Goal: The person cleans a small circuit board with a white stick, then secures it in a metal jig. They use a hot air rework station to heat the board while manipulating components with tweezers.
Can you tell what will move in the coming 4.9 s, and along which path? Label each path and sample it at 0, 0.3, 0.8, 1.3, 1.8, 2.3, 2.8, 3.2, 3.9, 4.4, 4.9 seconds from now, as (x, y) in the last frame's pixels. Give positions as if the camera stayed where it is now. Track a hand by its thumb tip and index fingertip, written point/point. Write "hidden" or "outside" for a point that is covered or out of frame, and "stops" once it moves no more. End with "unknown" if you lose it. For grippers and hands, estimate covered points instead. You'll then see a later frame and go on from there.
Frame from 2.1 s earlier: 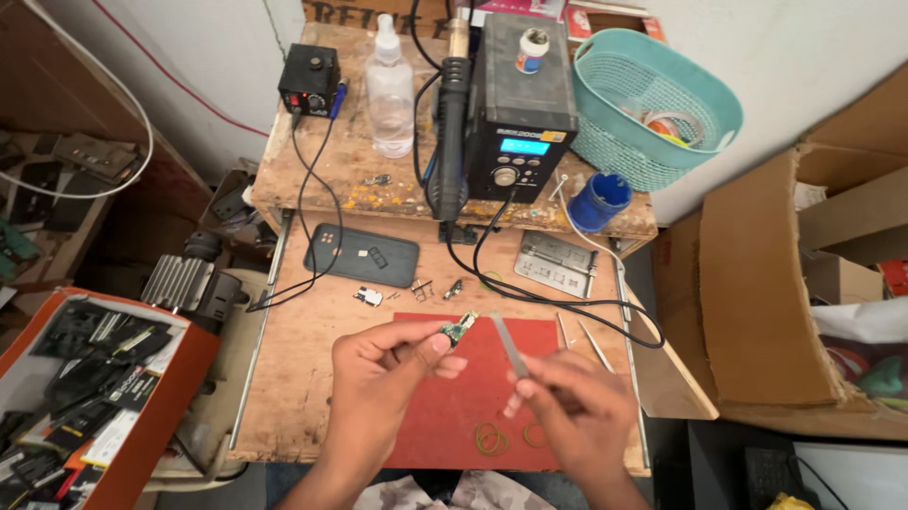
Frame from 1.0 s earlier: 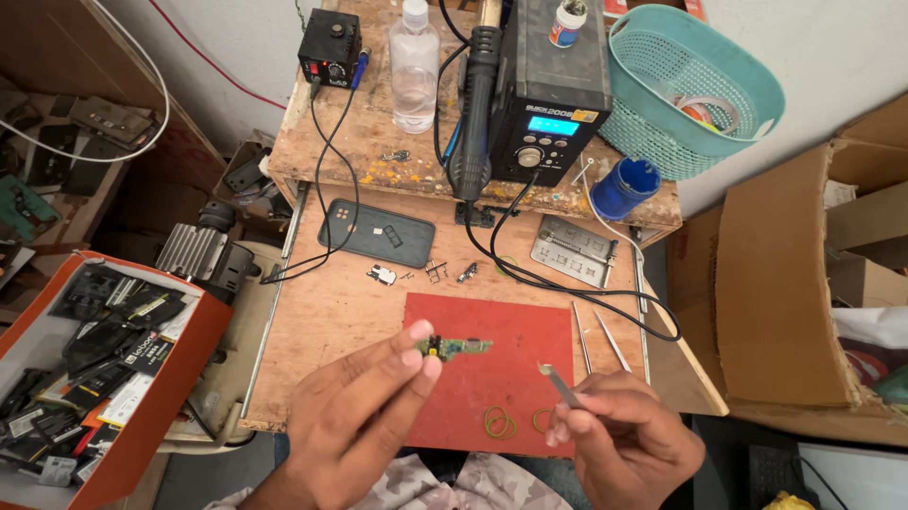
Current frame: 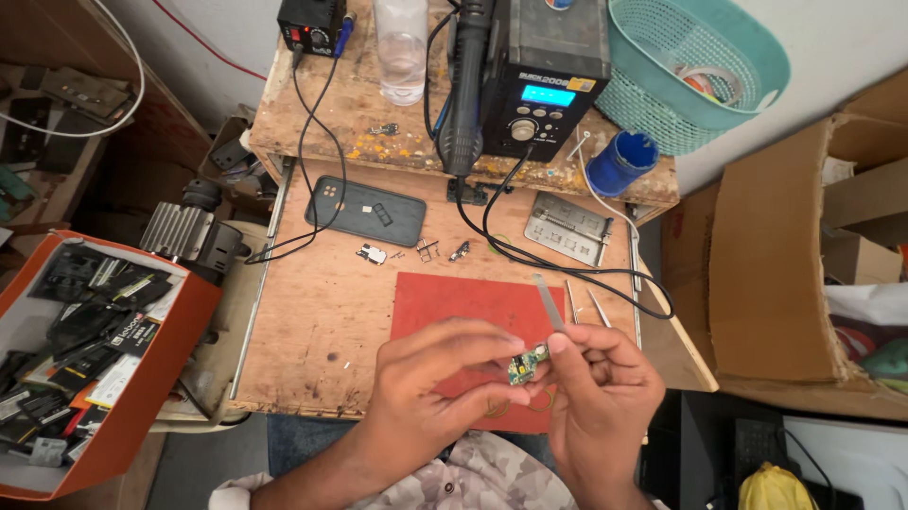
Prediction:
small green circuit board: (528, 363) (540, 362) (540, 363) (533, 366) (491, 338) (480, 343) (476, 349) (478, 346) (469, 331) stops
flat silver metal spatula stick: (550, 310) (576, 312) (576, 313) (571, 322) (556, 341) (536, 359) (535, 370) (534, 366) (535, 362) (518, 364) (513, 363)
left hand: (516, 394)/(510, 346) (524, 390)/(518, 352) (518, 385)/(516, 356) (516, 399)/(512, 359) (486, 354)/(472, 337) (459, 368)/(470, 349) (462, 364)/(463, 356) (460, 365)/(468, 358) (460, 355)/(464, 334) stops
right hand: (561, 341)/(564, 330) (580, 348)/(586, 336) (580, 349)/(587, 339) (575, 356)/(584, 343) (570, 370)/(575, 365) (547, 381)/(553, 371) (546, 386)/(556, 381) (544, 383)/(558, 384) (550, 384)/(555, 382) (530, 384)/(536, 380) (527, 384)/(531, 377)

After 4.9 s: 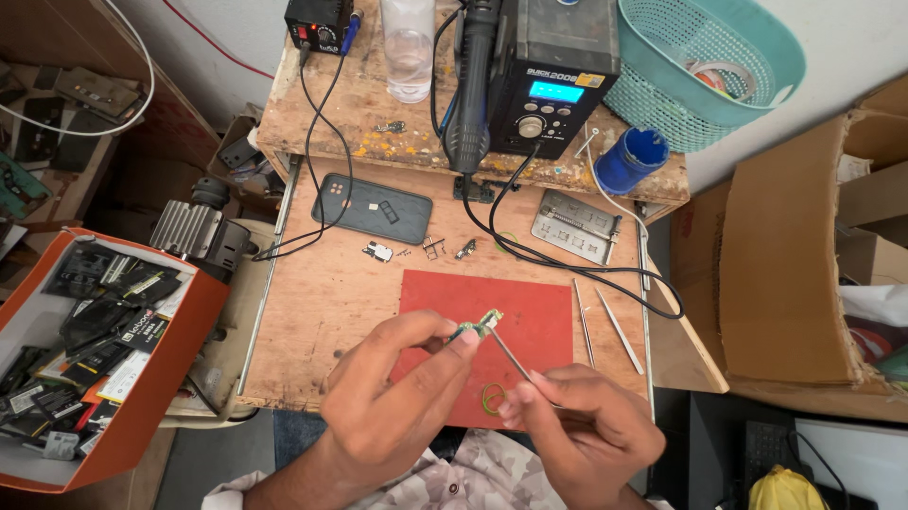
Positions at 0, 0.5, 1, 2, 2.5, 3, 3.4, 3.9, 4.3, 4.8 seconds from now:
small green circuit board: (477, 327) (482, 327) (480, 328) (497, 339) (465, 348) (455, 344) (453, 336) (454, 344) (452, 360) (461, 386)
flat silver metal spatula stick: (515, 363) (518, 360) (523, 353) (519, 320) (517, 349) (643, 236) (651, 183) (551, 327) (500, 373) (500, 382)
left hand: (468, 354)/(467, 329) (468, 363)/(471, 333) (467, 357)/(469, 329) (474, 337)/(480, 304) (440, 343)/(438, 325) (427, 339)/(426, 315) (423, 330)/(422, 312) (433, 332)/(429, 316) (434, 343)/(429, 329) (452, 368)/(460, 346)
right hand: (529, 384)/(533, 376) (530, 380)/(537, 372) (538, 380)/(542, 375) (539, 346)/(539, 335) (546, 358)/(547, 346) (651, 244)/(654, 254) (650, 198)/(653, 201) (577, 335)/(585, 340) (523, 379)/(530, 362) (538, 383)/(525, 366)

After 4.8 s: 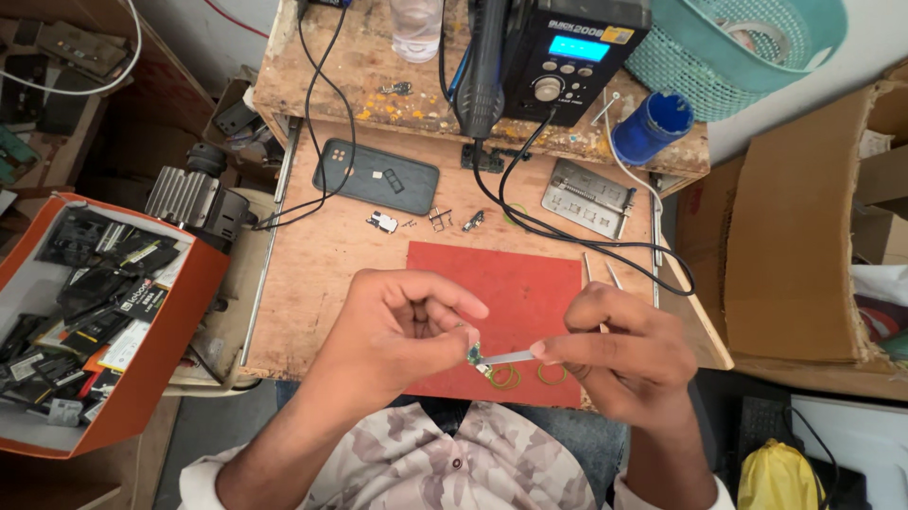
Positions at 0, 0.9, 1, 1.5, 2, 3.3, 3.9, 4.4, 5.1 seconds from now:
small green circuit board: (477, 358) (469, 359) (467, 356) (464, 350) (464, 324) (460, 327) (464, 322) stops
flat silver metal spatula stick: (518, 356) (516, 355) (508, 358) (515, 350) (512, 338) (506, 348) (509, 340) (514, 333) (515, 330)
left hand: (468, 341)/(476, 318) (460, 337)/(466, 316) (459, 336)/(466, 315) (453, 329)/(454, 312) (440, 315)/(441, 304) (439, 314)/(434, 303) (435, 318)/(433, 311) (432, 320)/(432, 310) (435, 326)/(431, 315)
right hand: (556, 357)/(545, 340) (559, 346)/(549, 339) (551, 354)/(541, 345) (547, 351)/(548, 333) (530, 352)/(548, 337) (524, 371)/(534, 354) (550, 343)/(545, 339) (564, 333)/(553, 338) (548, 338)/(551, 344)

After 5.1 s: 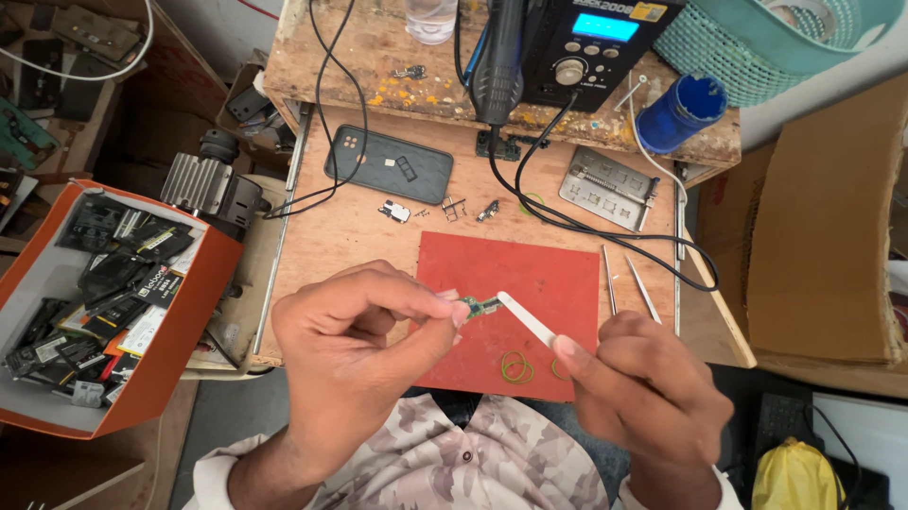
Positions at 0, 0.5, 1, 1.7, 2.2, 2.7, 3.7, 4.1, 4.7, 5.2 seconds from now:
small green circuit board: (480, 306) (475, 307) (480, 308) (488, 278) (504, 279) (503, 276) (490, 267) (488, 288) (487, 293) (503, 307)
flat silver metal spatula stick: (532, 323) (529, 328) (529, 329) (530, 337) (542, 293) (543, 290) (570, 288) (540, 324) (523, 330) (537, 336)
left hand: (449, 317)/(444, 306) (451, 319)/(444, 311) (455, 320)/(452, 313) (437, 270)/(440, 259) (466, 287)/(455, 278) (475, 292)/(459, 285) (459, 276)/(445, 275) (443, 291)/(431, 287) (445, 308)/(428, 299) (477, 326)/(451, 327)
right hand: (566, 332)/(571, 338) (580, 336)/(566, 338) (587, 344)/(568, 347) (563, 341)/(571, 344) (578, 295)/(570, 305) (580, 292)/(577, 307) (609, 304)/(603, 317) (546, 355)/(562, 339) (514, 368)/(528, 354) (532, 365)/(551, 361)

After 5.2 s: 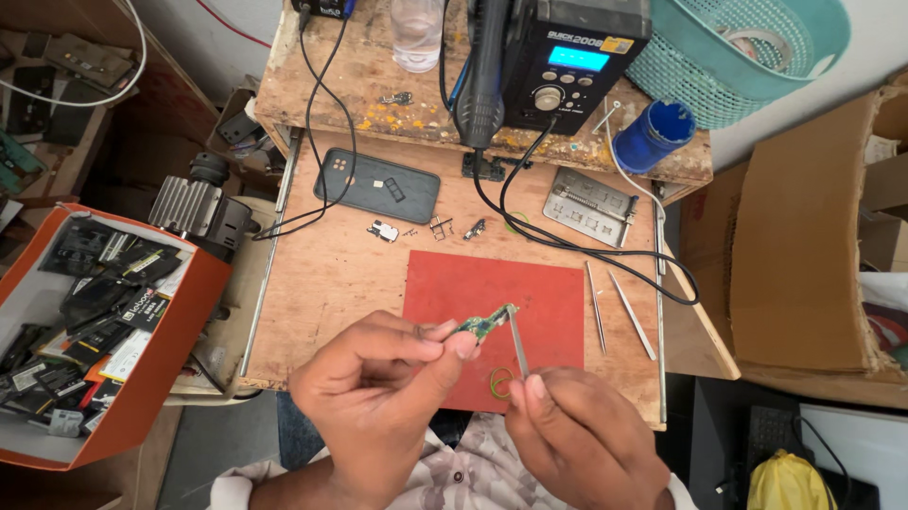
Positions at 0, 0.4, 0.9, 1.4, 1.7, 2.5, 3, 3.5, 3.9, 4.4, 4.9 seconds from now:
small green circuit board: (485, 324) (485, 328) (493, 333) (498, 323) (504, 344) stops
flat silver metal spatula stick: (519, 351) (517, 360) (522, 360) (568, 347) (583, 348) (529, 368) (544, 371) (551, 360) (548, 363) (549, 374) (580, 331)
left hand: (462, 343)/(436, 344) (465, 352)/(436, 364) (474, 359)/(444, 372) (472, 375)/(458, 364) (462, 404)/(450, 389) (469, 394)/(451, 390) (468, 396)/(451, 392) (469, 392)/(455, 388) (468, 388)/(454, 384) (470, 390)/(457, 382) (453, 352)/(448, 363)
right hand: (516, 380)/(532, 375) (510, 392)/(527, 385) (509, 395)/(524, 386) (573, 381)/(594, 378) (602, 361)/(617, 352) (540, 386)/(554, 385) (562, 396)/(580, 381) (561, 400)/(583, 382) (560, 395)/(582, 388) (553, 409)/(567, 413) (624, 361)/(628, 358)

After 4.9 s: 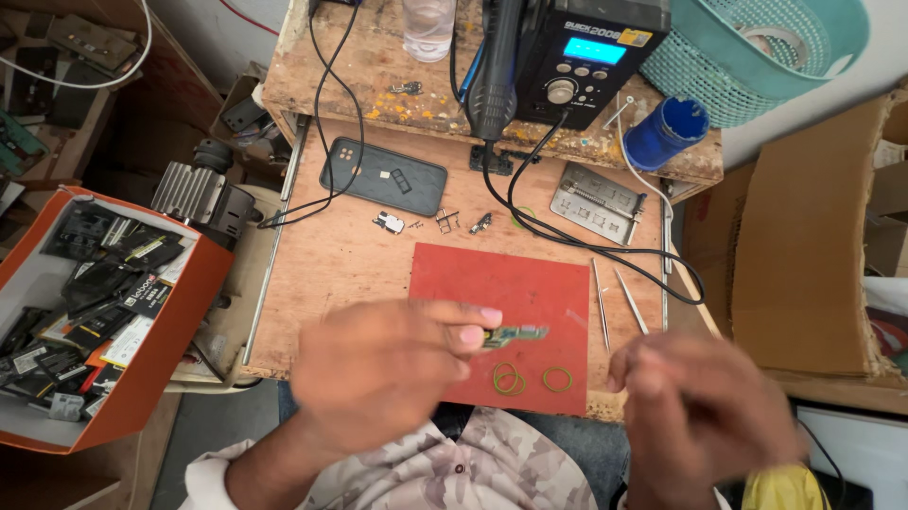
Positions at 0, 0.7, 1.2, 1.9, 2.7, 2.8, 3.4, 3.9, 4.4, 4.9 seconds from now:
small green circuit board: (514, 334) (488, 311) (480, 303) (476, 303) (474, 299) (474, 301) (480, 319) (493, 312) stops
flat silver metal spatula stick: (593, 329) (581, 323) (518, 339) (513, 344) (528, 333) (531, 341) (553, 348) (553, 340) (557, 343) (562, 339)
left hand: (464, 347)/(459, 358) (450, 327)/(426, 318) (442, 312)/(422, 308) (443, 311)/(420, 309) (448, 320)/(422, 320) (453, 322)/(423, 328) (456, 346)/(427, 350) (449, 327)/(429, 317) (445, 317)/(432, 307) (452, 326)/(427, 318)
right hand: (638, 360)/(642, 357) (615, 350)/(618, 344) (529, 365)/(543, 362) (517, 373)/(530, 370) (527, 364)/(549, 364) (538, 372)/(558, 363) (565, 363)/(589, 354) (575, 357)/(593, 346) (581, 356)/(597, 348) (584, 356)/(598, 348)

